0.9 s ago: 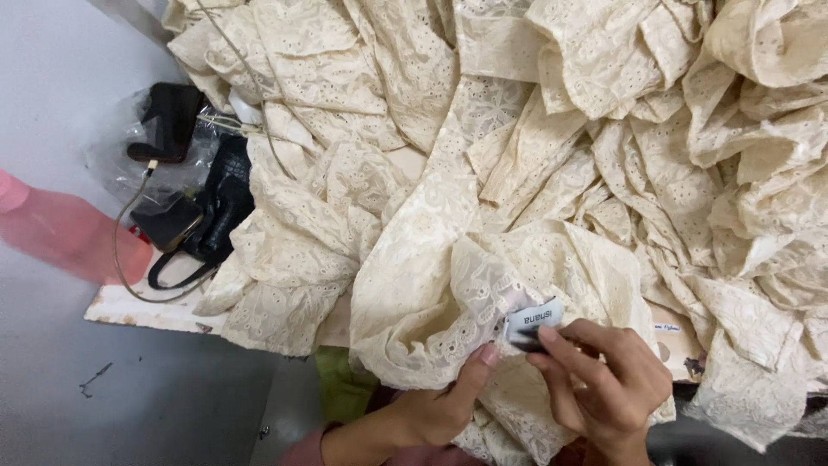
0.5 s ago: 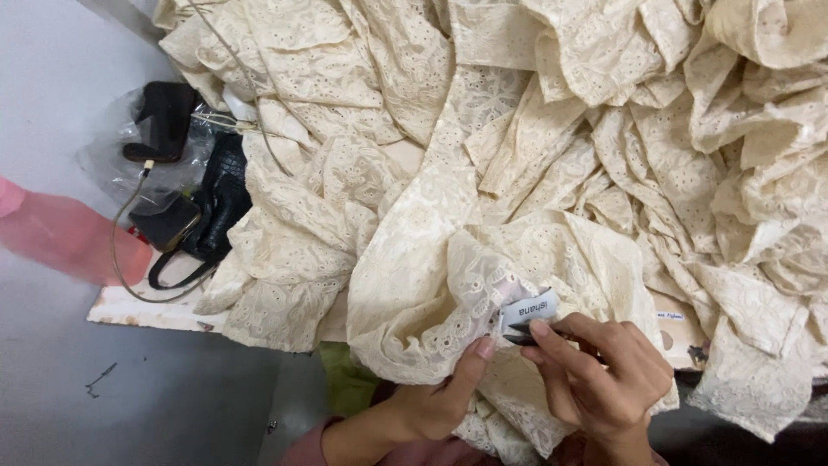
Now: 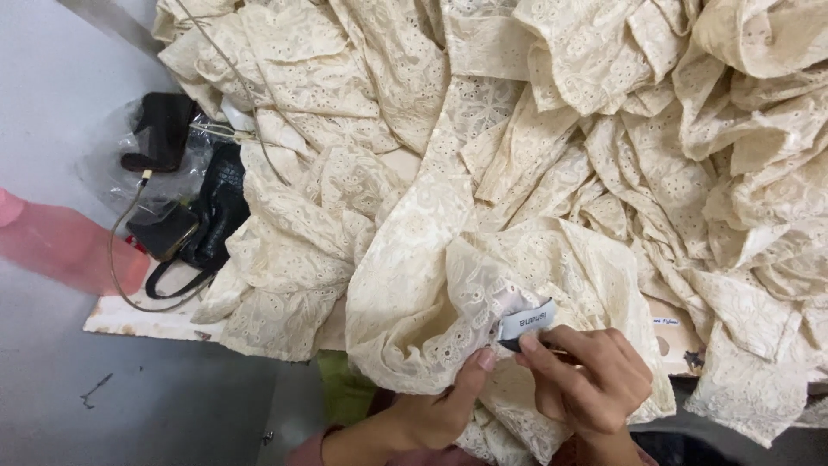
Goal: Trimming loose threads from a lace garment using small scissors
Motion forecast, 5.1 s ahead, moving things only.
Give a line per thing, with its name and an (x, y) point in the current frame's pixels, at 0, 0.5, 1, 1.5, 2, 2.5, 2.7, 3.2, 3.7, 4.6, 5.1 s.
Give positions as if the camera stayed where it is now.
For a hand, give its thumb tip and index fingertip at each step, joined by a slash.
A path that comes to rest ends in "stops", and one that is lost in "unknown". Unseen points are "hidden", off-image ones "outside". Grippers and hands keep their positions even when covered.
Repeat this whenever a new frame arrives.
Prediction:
small dark thread scissors: (530, 346) (541, 375) (544, 373) (612, 375) (564, 339) (541, 336) (541, 328) (551, 348) (531, 401) (572, 387) (592, 397)
left hand: (491, 358)/(518, 324) (474, 336)/(480, 340) (503, 337)/(529, 363) (495, 340)/(513, 369) (497, 330)/(496, 334) (497, 341)/(479, 392) (496, 342)/(488, 372) (493, 347)/(495, 352) (480, 329)/(507, 323) (494, 364)/(529, 377) (430, 379)/(459, 346)
right hand: (521, 351)/(527, 343) (526, 331)/(540, 326) (515, 329)/(531, 319) (564, 344)/(564, 351) (547, 348)/(579, 329) (530, 340)/(556, 335) (529, 335)/(554, 329) (543, 349)/(562, 345) (520, 360)/(525, 354) (562, 339)/(569, 340) (575, 348)/(583, 347)

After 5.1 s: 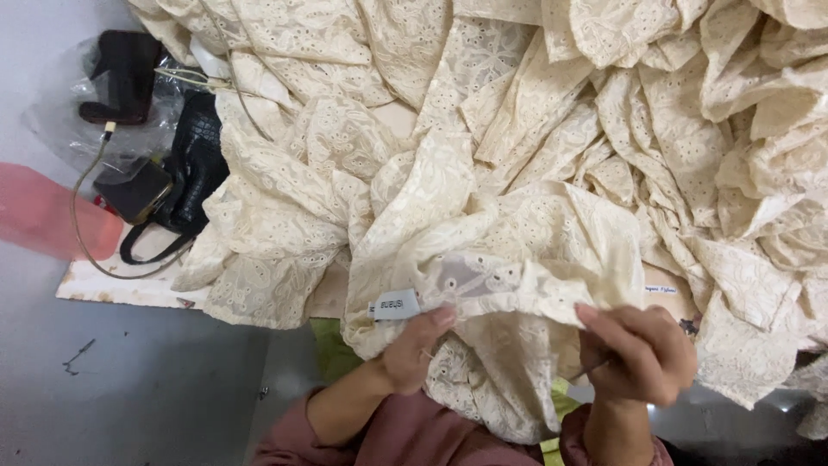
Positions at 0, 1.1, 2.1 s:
small dark thread scissors: (595, 368) (589, 376) (657, 351)
left hand: (426, 346)/(455, 313) (504, 318)/(522, 329) (547, 393)/(556, 366)
right hand: (579, 318)/(588, 317) (601, 314)/(600, 321) (613, 317)/(616, 307)

